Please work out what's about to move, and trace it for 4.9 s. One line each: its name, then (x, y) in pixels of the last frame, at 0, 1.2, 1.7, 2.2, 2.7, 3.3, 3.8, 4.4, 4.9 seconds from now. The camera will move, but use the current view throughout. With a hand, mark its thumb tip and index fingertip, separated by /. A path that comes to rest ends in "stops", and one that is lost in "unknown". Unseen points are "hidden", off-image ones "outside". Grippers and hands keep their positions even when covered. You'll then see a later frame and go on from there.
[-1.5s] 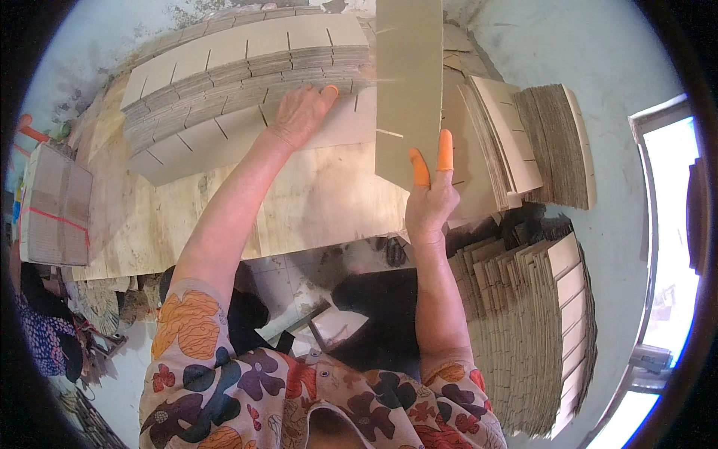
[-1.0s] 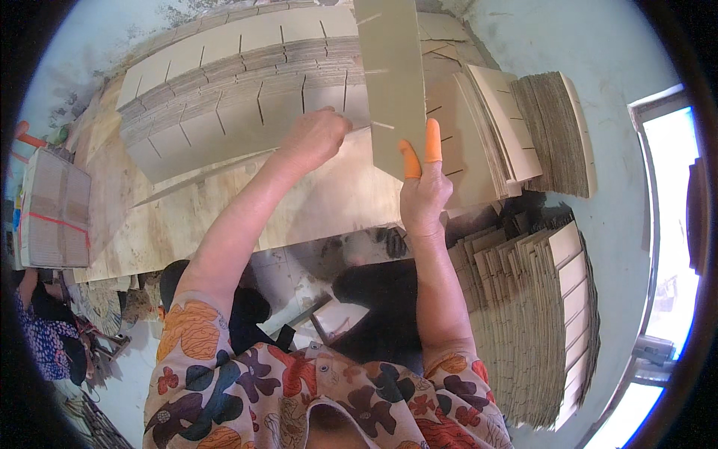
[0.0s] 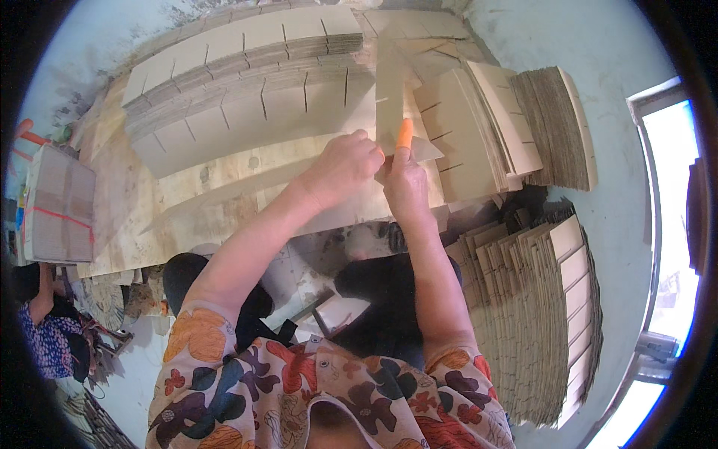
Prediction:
short slotted cardboard strip: (390, 101) (373, 80) (376, 82) (377, 99) (392, 133) (376, 124) (372, 122) (378, 138) (374, 164)
long slotted cardboard strip: (264, 196) (308, 185) (310, 187) (309, 195) (322, 221) (309, 213) (303, 217) (306, 229) (309, 234)
long slotted cardboard strip: (241, 121) (231, 134) (238, 135) (242, 141) (259, 169) (297, 167) (297, 168) (295, 180) (297, 185)
long slotted cardboard strip: hidden hidden hidden (237, 117) (237, 117) (224, 122) (233, 137) (244, 133) (249, 164)
left hand: (367, 167)/(368, 163) (318, 98)/(319, 95) (329, 102)/(328, 96) (335, 111)/(341, 107) (358, 144)/(363, 142) (317, 99)/(318, 73) (320, 91)/(323, 87) (327, 96)/(331, 89) (316, 129)/(317, 124)
right hand: (390, 163)/(406, 126) (387, 177)/(404, 136) (386, 178)/(407, 135) (399, 188)/(409, 140) (406, 211)/(418, 167) (394, 213)/(402, 170) (389, 212)/(400, 173) (400, 220)/(402, 173) (411, 217)/(399, 180)

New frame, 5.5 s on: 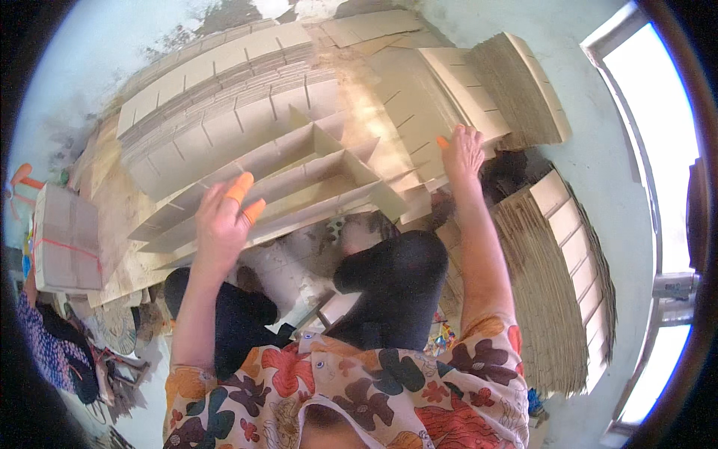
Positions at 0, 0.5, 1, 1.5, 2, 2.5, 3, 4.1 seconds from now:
long slotted cardboard strip: (292, 221) (283, 224) (289, 220) (275, 225) (277, 225) (249, 237) (249, 234) (259, 232)
long slotted cardboard strip: (252, 161) (252, 161) (252, 161) (252, 161) (252, 161) (252, 161) (252, 161) (207, 184)
short slotted cardboard strip: hidden hidden hidden (433, 76) (399, 135) (303, 157) (302, 158) (297, 164)
left hand: (259, 203)/(250, 175) (268, 238)/(261, 215) (267, 236)/(261, 217) (264, 228)/(262, 215) (270, 230)/(266, 213) (306, 220)/(301, 199) (307, 209)/(305, 200) (249, 150)/(251, 147)
right hand: (446, 142)/(458, 132) (457, 139)/(469, 131) (443, 148)/(456, 131) (472, 113)/(481, 93) (436, 154)/(440, 153) (384, 182)/(375, 136) (373, 168)/(359, 127) (365, 185)/(353, 144)

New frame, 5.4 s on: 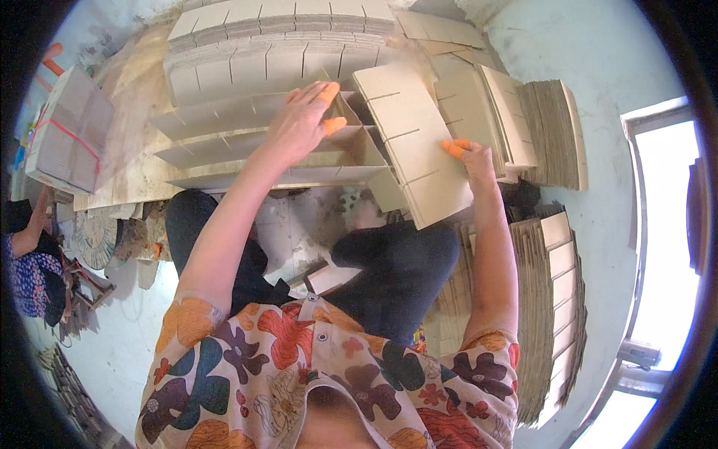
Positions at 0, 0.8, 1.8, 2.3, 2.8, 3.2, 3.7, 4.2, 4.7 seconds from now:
long slotted cardboard strip: (292, 176) (274, 173) (307, 176) (300, 170) (282, 174) (274, 178) (273, 175) (275, 180) (264, 184)
short slotted cardboard strip: (417, 140) (345, 111) hidden hidden hidden hidden hidden hidden (286, 132)
short slotted cardboard strip: hidden hidden (412, 126) (426, 135) (351, 117) (293, 124) (285, 131) (271, 126) (272, 126)
left hand: (337, 121)/(332, 90) (302, 174)/(306, 167) (300, 170)/(305, 162) (293, 166)/(297, 152) (261, 175)/(262, 154) (259, 175)/(262, 164) (261, 171)/(263, 161) (257, 166)/(259, 158) (251, 164)/(254, 157)
right hand: (446, 142)/(447, 142) (366, 121)/(370, 84) (396, 120)/(423, 101) (437, 144)/(456, 149) (390, 118)/(399, 85) (313, 121)/(307, 89) (298, 129)/(288, 107) (276, 150)/(281, 135) (277, 158)/(276, 152)

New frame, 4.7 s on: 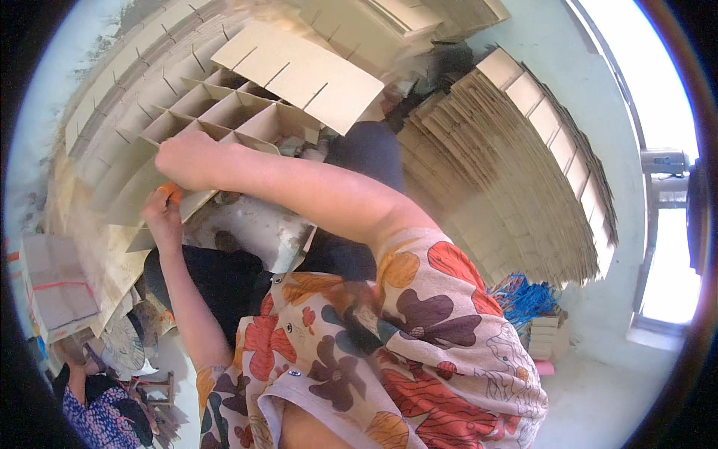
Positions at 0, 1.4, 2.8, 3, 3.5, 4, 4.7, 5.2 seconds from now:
long slotted cardboard strip: (200, 200) (200, 184) (202, 191) (202, 187) (205, 178) (206, 179) (173, 217) (175, 219)
short slotted cardboard strip: (168, 152) (151, 156) hidden hidden hidden hidden hidden hidden
short slotted cardboard strip: (298, 74) (315, 23) (146, 183) (163, 185) stops
short slotted cardboard strip: hidden hidden (270, 71) (270, 71) (310, 66) (272, 49) (95, 215) (103, 217)
left hand: (177, 192)/(175, 186) (169, 211)/(149, 195) (167, 206)/(161, 200) (169, 207)/(158, 198) (160, 216)/(137, 207) (157, 223)/(132, 216) (151, 227)/(142, 221) (152, 224)/(145, 220)
right hand: (183, 172)/(181, 169) (350, 15)/(361, 13) (170, 178)/(166, 171) (171, 136)/(166, 124) (338, 57)/(356, 51) (304, 28)/(319, 38) (119, 175)/(103, 153) (119, 190)/(109, 178)

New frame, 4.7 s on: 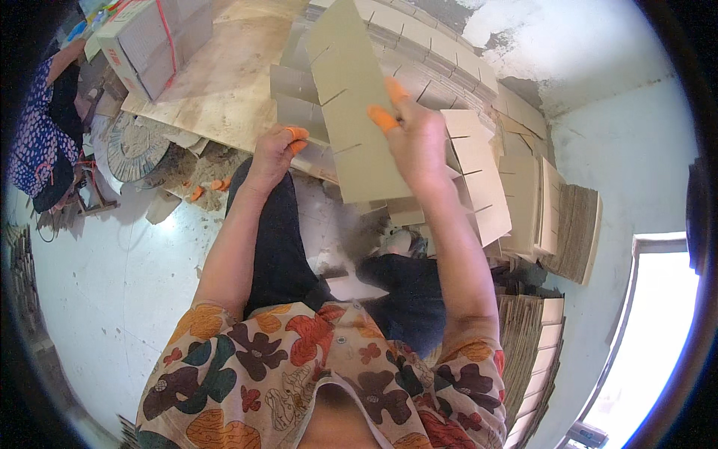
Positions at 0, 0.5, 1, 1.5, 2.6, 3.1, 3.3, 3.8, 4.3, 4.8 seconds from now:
long slotted cardboard strip: (325, 166) (324, 169) (358, 183) (391, 183) hidden hidden hidden hidden hidden hidden
long slotted cardboard strip: (363, 107) (363, 107) (363, 107) (377, 113) hidden hidden hidden hidden hidden hidden
short slotted cardboard strip: (353, 107) (330, 104) (314, 114) (331, 130) hidden hidden hidden hidden hidden hidden
short slotted cardboard strip: (479, 174) (479, 174) (479, 174) (475, 169) (537, 162) (524, 141) (518, 132) (524, 139) stops
long slotted cardboard strip: hidden hidden hidden hidden (405, 95) (405, 95) (405, 95) (411, 100) (425, 108) (413, 116)
left hand: (300, 145)/(304, 133) (303, 144)/(305, 136) (306, 145)/(309, 133) (340, 144)/(370, 102) (209, 82)/(214, 61) (315, 81)/(312, 65) (433, 120)/(437, 103) (449, 116)/(453, 112) (458, 132)/(461, 131) (448, 140)/(453, 143)
right hand: (381, 113)/(393, 83) (347, 107)/(353, 88) (322, 126)/(328, 127) (479, 174)/(503, 162) (541, 190)/(554, 187) (511, 173)/(533, 165) (503, 166)/(526, 158) (505, 164)/(529, 156) (505, 166)/(514, 168) (498, 168)/(522, 158)

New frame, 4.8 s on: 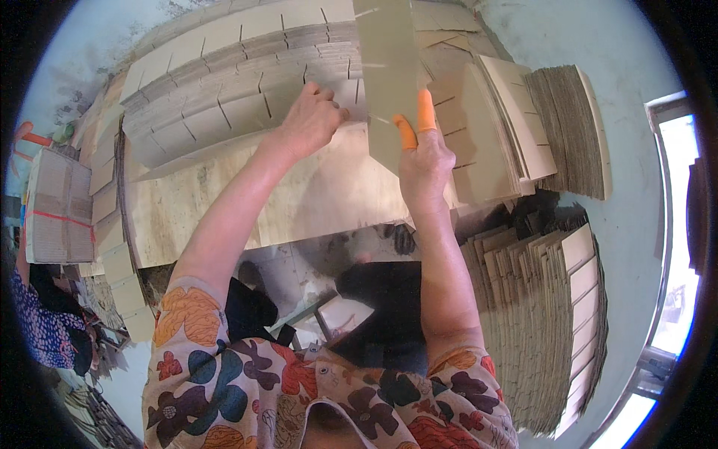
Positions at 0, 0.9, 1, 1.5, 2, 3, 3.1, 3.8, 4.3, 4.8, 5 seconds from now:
short slotted cardboard strip: (389, 79) (391, 90) (392, 90) (401, 87) (390, 79) (390, 90) (390, 89) (394, 103) (381, 100) stops
long slotted cardboard strip: (247, 144) (258, 168) (258, 168) (316, 191) (316, 190) (315, 203) stops
long slotted cardboard strip: hidden (244, 121) (244, 121) (244, 121) (241, 122) (239, 138) (239, 142) (244, 169) (301, 158) stops
left hand: (329, 121)/(340, 119) (343, 148)/(344, 145) (343, 149)/(347, 146) (348, 119)/(333, 91) (316, 86)/(322, 74) (328, 104)/(338, 100) (328, 107)/(339, 104) (350, 125)/(347, 110) (316, 92)/(316, 66) (317, 77)/(319, 68) (317, 73)/(318, 71)
right hand: (400, 124)/(423, 91) (399, 169)/(427, 127) (399, 170)/(426, 128) (400, 180)/(419, 141) (395, 179)/(418, 135) (400, 188)/(420, 137) (400, 188)/(419, 137) (400, 188)/(410, 140) (401, 195)/(408, 144) stops

